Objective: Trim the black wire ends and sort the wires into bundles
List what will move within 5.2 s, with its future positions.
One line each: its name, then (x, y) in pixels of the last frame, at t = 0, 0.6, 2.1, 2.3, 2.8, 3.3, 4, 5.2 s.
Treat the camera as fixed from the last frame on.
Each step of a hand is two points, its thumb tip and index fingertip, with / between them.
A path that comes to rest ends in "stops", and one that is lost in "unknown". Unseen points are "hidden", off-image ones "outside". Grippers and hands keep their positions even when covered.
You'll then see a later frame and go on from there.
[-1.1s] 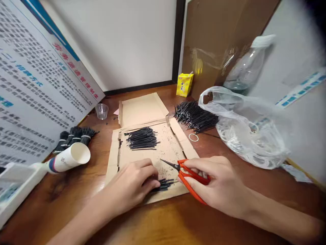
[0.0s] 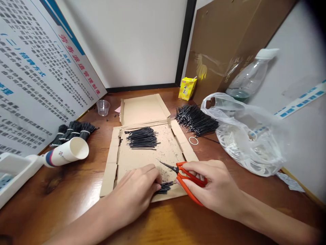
red-handled scissors: (183, 174) (184, 177) (183, 179) stops
left hand: (156, 183)/(156, 188) (155, 169)/(156, 175) (157, 170)/(156, 177) (157, 170)/(157, 177) (158, 169)/(158, 178) (157, 168)/(159, 177) (157, 170)/(159, 178) (156, 169)/(157, 174)
right hand: (180, 173)/(178, 176) (181, 177)/(177, 176) (182, 181)/(182, 185) stops

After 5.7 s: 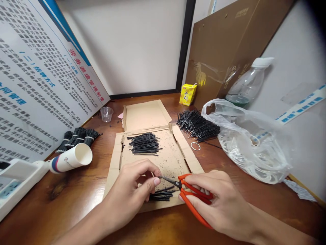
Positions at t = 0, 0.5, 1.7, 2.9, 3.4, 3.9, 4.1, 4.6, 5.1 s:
short black wire: (152, 177) (152, 176) (145, 158) (149, 154) stops
left hand: (160, 177)/(160, 182) (159, 175)/(160, 180) (147, 162)/(151, 165) (154, 196)/(158, 205) (155, 175)/(159, 180) (156, 176)/(158, 182) stops
right hand: (186, 188)/(184, 193) (187, 188)/(184, 192) (184, 185)/(184, 189) (185, 183)/(182, 185) (184, 186)/(180, 184) (186, 186)/(184, 188) (186, 188)/(184, 190) (188, 186)/(185, 190) (187, 185)/(189, 197)

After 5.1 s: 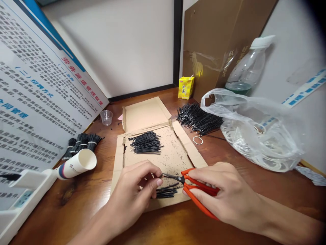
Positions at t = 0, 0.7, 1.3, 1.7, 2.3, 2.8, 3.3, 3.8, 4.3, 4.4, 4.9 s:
red-handled scissors: (190, 183) (190, 182) (190, 183) (190, 183) (189, 183) (189, 183) (190, 178) (190, 176) stops
short black wire: (153, 176) (154, 176) (153, 176) (153, 176) (153, 177) (153, 177) (147, 166) (150, 158) (146, 155) hidden hidden
short black wire: hidden hidden hidden hidden hidden hidden (163, 175) (163, 175) (163, 175) (163, 176) (157, 168)
left hand: (160, 177)/(159, 183) (159, 176)/(159, 182) (160, 176)/(158, 180) (161, 177)/(158, 181) (161, 178)/(156, 182) (161, 178)/(155, 182) (150, 163)/(152, 167) (148, 163)/(150, 167) (152, 166)/(156, 169) (156, 171)/(159, 173) (148, 168)/(152, 175)
right hand: (190, 182)/(193, 194) (191, 182)/(190, 188) (192, 181)/(189, 187) (191, 181)/(190, 188) (190, 183)/(187, 188) (190, 182)/(189, 190) (189, 177)/(188, 182) (188, 175)/(187, 179) (188, 176)/(186, 177) (189, 175)/(187, 176) (188, 175)/(185, 174)

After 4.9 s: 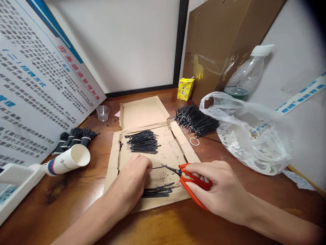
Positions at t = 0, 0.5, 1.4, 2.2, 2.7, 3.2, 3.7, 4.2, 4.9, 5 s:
red-handled scissors: (186, 176) (186, 177) (186, 179) (186, 182) stops
short black wire: (154, 168) (149, 163) (152, 171) (152, 178) stops
left hand: (144, 167)/(147, 175) (141, 162)/(151, 165) (155, 172)/(159, 176) (158, 177)/(155, 182) (158, 177)/(155, 183) (156, 176)/(155, 180) stops
right hand: (184, 176)/(181, 175) (184, 177)/(180, 177) (186, 180)/(183, 182) (185, 183)/(183, 185) (187, 183)/(185, 188) (188, 181)/(186, 187) (188, 184)/(185, 188) (188, 185)/(186, 189) (188, 184)/(187, 192) (187, 182)/(188, 193)

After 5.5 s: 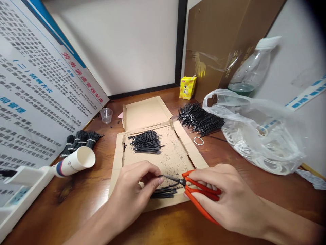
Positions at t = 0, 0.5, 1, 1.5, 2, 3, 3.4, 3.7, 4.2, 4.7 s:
short black wire: (154, 178) (154, 178) (155, 177) (149, 157) (150, 156) hidden hidden hidden hidden hidden
left hand: (161, 176)/(159, 182) (161, 177)/(159, 183) (161, 177)/(159, 182) (148, 158)/(152, 154) (152, 163)/(156, 164) (156, 176)/(157, 182) (159, 175)/(160, 181) (159, 175)/(159, 181) (160, 176)/(159, 181) (161, 177)/(159, 183)
right hand: (192, 185)/(189, 190) (191, 184)/(189, 188) (190, 184)/(188, 189) (188, 180)/(188, 183) (187, 180)/(185, 179) (190, 179)/(192, 183) (190, 182)/(186, 183) (191, 182)/(185, 184) (191, 184)/(187, 188) (191, 184)/(188, 190)

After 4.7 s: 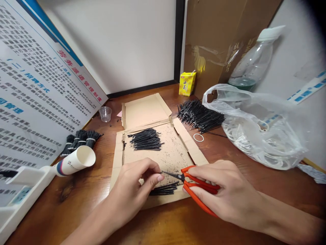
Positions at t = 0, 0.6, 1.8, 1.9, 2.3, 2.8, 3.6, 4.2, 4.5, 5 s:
red-handled scissors: (189, 180) (190, 175) (189, 173) (190, 174) (190, 177) (190, 180) stops
short black wire: (154, 173) (143, 153) (147, 150) stops
short black wire: hidden hidden (160, 184) (158, 179) (154, 173) stops
left hand: (161, 174)/(158, 180) (150, 158)/(152, 160) (161, 184)/(162, 189) (157, 178)/(158, 184) (158, 172)/(158, 179) (159, 174)/(159, 180) stops
right hand: (191, 181)/(188, 186) (188, 175)/(189, 180) (190, 173)/(189, 179) (191, 175)/(189, 178) (191, 178)/(187, 180) (191, 180)/(198, 191) (191, 180)/(189, 185) (192, 180)/(201, 195) (192, 181)/(189, 185) (192, 182)/(190, 186)

